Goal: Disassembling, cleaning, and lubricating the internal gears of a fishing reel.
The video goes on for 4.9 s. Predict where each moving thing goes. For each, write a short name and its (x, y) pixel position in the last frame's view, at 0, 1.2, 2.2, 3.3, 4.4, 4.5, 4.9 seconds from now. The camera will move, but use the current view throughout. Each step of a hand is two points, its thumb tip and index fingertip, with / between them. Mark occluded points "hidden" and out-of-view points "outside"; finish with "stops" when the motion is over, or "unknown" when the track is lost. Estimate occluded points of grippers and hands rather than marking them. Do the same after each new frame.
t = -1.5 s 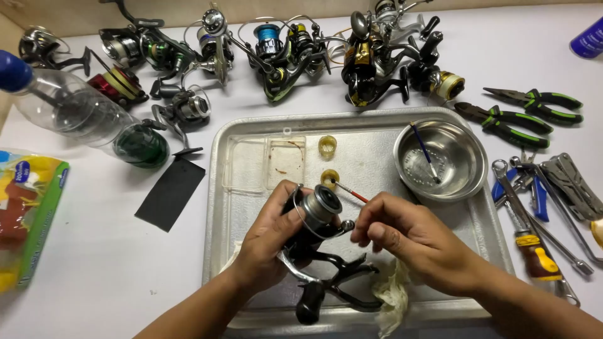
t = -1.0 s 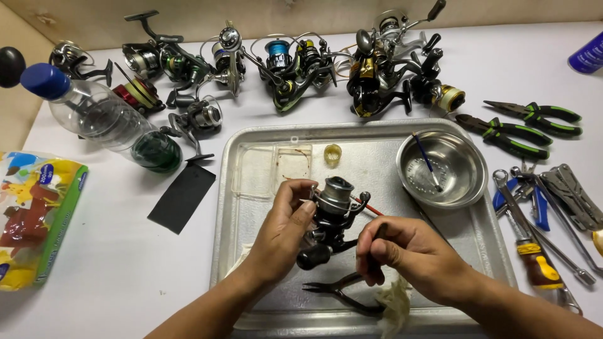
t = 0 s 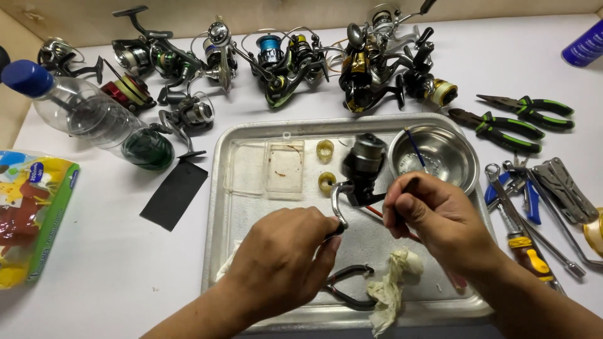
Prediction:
black and silver spinning reel: (361, 179) (346, 212) (344, 218) (356, 209) (348, 223) (351, 218) (352, 224)
left hand: (339, 240)/(334, 232) (325, 230)/(324, 223) (362, 261)/(345, 245) (355, 265)/(331, 213) (364, 263)/(365, 228) (364, 269)/(353, 222) (354, 237)/(359, 216)
right hand: (398, 201)/(388, 206) (391, 219)/(385, 230) (401, 221)/(396, 232) (418, 190)/(413, 200) (414, 198)/(411, 218) (417, 194)/(418, 213) (410, 197)/(415, 214)

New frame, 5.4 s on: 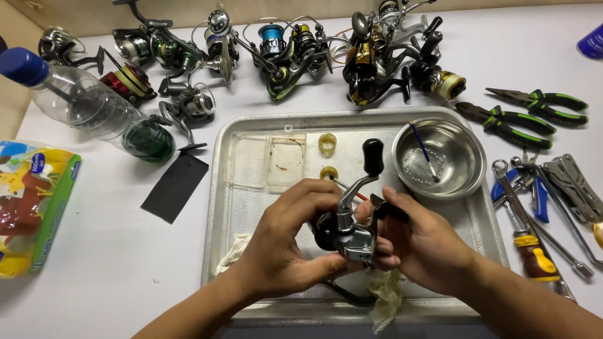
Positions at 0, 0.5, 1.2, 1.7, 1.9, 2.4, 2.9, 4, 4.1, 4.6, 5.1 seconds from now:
black and silver spinning reel: (347, 231) (297, 203) (283, 204) (278, 208) (287, 211) (295, 214) (317, 233) (321, 243) stops
red-handled screwdriver: (441, 248) (441, 248) (441, 248) (441, 246) (444, 247) (452, 247) (493, 274) (459, 280) (455, 276) (450, 275) (441, 272)
left hand: (359, 262)/(344, 206) (313, 231)/(299, 192) (277, 212)/(268, 185) (274, 211)/(282, 176) (285, 227)/(287, 185) (323, 235)/(317, 201) (339, 264)/(339, 222) (342, 269)/(345, 236) stops
right hand: (386, 187)/(359, 220) (405, 198)/(386, 198) (462, 261)/(455, 248) (461, 276)/(471, 261) (455, 278)/(468, 261) (465, 273)/(473, 263) (538, 285)/(518, 263) (496, 289)/(493, 271) (485, 292)/(482, 267) (483, 287)/(479, 268) (474, 281)/(463, 262)

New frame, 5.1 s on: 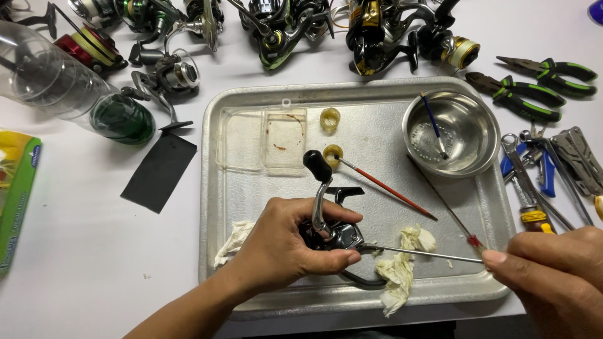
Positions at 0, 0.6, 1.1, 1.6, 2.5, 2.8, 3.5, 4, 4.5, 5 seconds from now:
black and silver spinning reel: (333, 232) (332, 233) (332, 233) (333, 232) (330, 218) (330, 217) (270, 173) (252, 162) (236, 178) (294, 201)
red-handled screwdriver: (476, 261) (474, 260) (474, 259) (474, 258) (512, 239) (488, 240) (451, 236) stops
crumpled white tissue: (234, 240) (234, 240) (234, 240) (234, 240) (234, 240) (234, 240) (234, 240) (278, 282) (323, 326) (431, 250)
left hand: (356, 258)/(356, 224) (357, 260)/(355, 225) (356, 260)/(355, 224) (357, 258)/(355, 223) (348, 233)/(354, 202) (328, 212)/(343, 189) (224, 151)/(261, 119) (222, 144)/(235, 98) (195, 155)/(232, 95) (266, 162)/(296, 115)
right hand: (500, 265)/(491, 247) (493, 264)/(484, 244) (494, 265)/(483, 244) (492, 267)/(487, 245) (544, 247)/(530, 224) (494, 257)/(498, 233) (450, 248)/(466, 246) (270, 255)/(248, 240) (349, 289)/(366, 295) (379, 240)/(384, 200)

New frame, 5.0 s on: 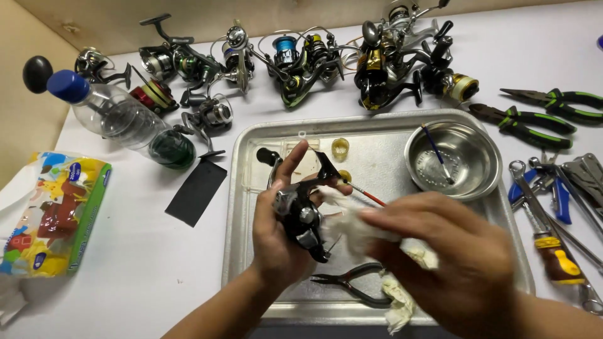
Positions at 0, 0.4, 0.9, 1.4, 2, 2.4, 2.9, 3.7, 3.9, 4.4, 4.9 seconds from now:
black and silver spinning reel: (301, 215) (317, 230) (322, 240) (357, 250) (372, 256) (369, 258) (345, 260) (295, 236) (295, 236) (306, 240) (317, 246)
crumpled white tissue: (351, 226) (364, 202) (405, 198) (353, 228) (352, 213) (361, 229) (365, 230) (401, 232) (341, 255) (359, 233) (379, 208)
left hand: (279, 182)/(306, 145) (305, 207)/(324, 154) (307, 211)/(329, 165) (340, 235)/(358, 189) (351, 244)/(372, 203) (341, 236)/(369, 195) (326, 222)/(355, 179) (290, 187)/(307, 153) (289, 194)/(303, 162) (296, 204)/(315, 167) (298, 206)/(317, 162)
right hand: (366, 246)/(367, 212) (378, 203)/(368, 194) (412, 220)/(428, 212) (362, 301)/(344, 247) (369, 258)/(352, 240) (367, 248)/(352, 223) (375, 261)/(350, 234) (424, 226)/(425, 210) (357, 274)/(352, 259) (369, 274)/(365, 260) (383, 240)/(380, 234)

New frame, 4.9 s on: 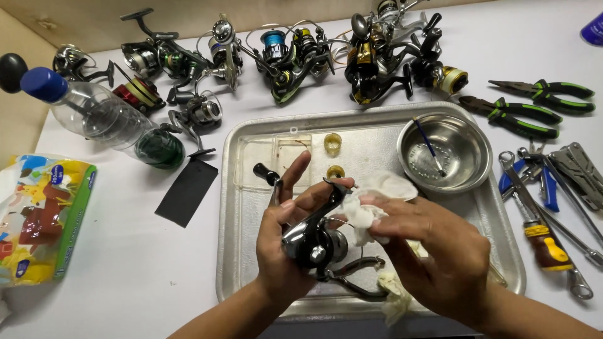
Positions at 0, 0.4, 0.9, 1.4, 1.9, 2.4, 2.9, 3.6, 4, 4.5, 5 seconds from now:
black and silver spinning reel: (313, 243) (332, 254) (316, 257) (334, 255) (354, 268) (337, 265) (337, 265) (337, 265) (337, 265) (337, 265) (331, 263)
crumpled white tissue: (374, 202) (374, 198) (429, 198) (437, 200) (437, 213) (426, 211) (343, 222) (370, 150) (365, 162) (359, 261) (352, 268)
left hand: (291, 203)/(310, 157) (318, 206)/(340, 159) (297, 241)/(339, 203) (328, 260)/(362, 228) (350, 274)/(383, 249) (354, 290)/(364, 237) (293, 199)/(367, 170) (277, 165)/(347, 147) (294, 172)/(348, 144) (325, 238)/(342, 217) (319, 245)/(344, 217)
right hand: (379, 234)/(375, 228) (377, 240)/(354, 223) (441, 203)/(441, 188) (444, 202)/(449, 189) (449, 210)/(447, 196) (435, 208)/(436, 195) (343, 205)/(331, 190) (365, 125)/(376, 131) (361, 139)/(374, 146) (364, 248)/(349, 238) (354, 269)/(382, 261)

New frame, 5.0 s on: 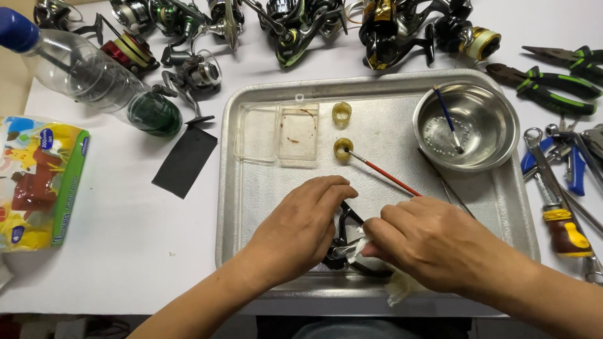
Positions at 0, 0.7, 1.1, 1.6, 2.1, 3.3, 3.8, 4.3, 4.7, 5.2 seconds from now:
black and silver spinning reel: (339, 245) (334, 240) (331, 233) (337, 206) (325, 157) (282, 173) (289, 185) (278, 207) (280, 215) (260, 187)
crumpled white tissue: (358, 248) (353, 239) (350, 232) (355, 207) (418, 185) (377, 205) (329, 198) (322, 193) (330, 193) (357, 210)
left hand: (324, 223)/(352, 195) (322, 217)/(349, 196) (290, 203)/(298, 157) (358, 240)/(345, 148) (324, 187)/(345, 134) (311, 192)/(327, 143) (315, 191)/(341, 163) (324, 223)/(344, 157) (332, 233)/(341, 152) (313, 216)/(330, 141)
right hand: (361, 249)/(390, 241) (326, 262)/(350, 253) (347, 236)/(369, 227) (357, 205)/(358, 202) (436, 185)/(424, 189) (385, 219)/(375, 201) (350, 221)/(338, 200) (342, 207)/(338, 200) (344, 216)/(340, 197) (361, 232)/(378, 228)

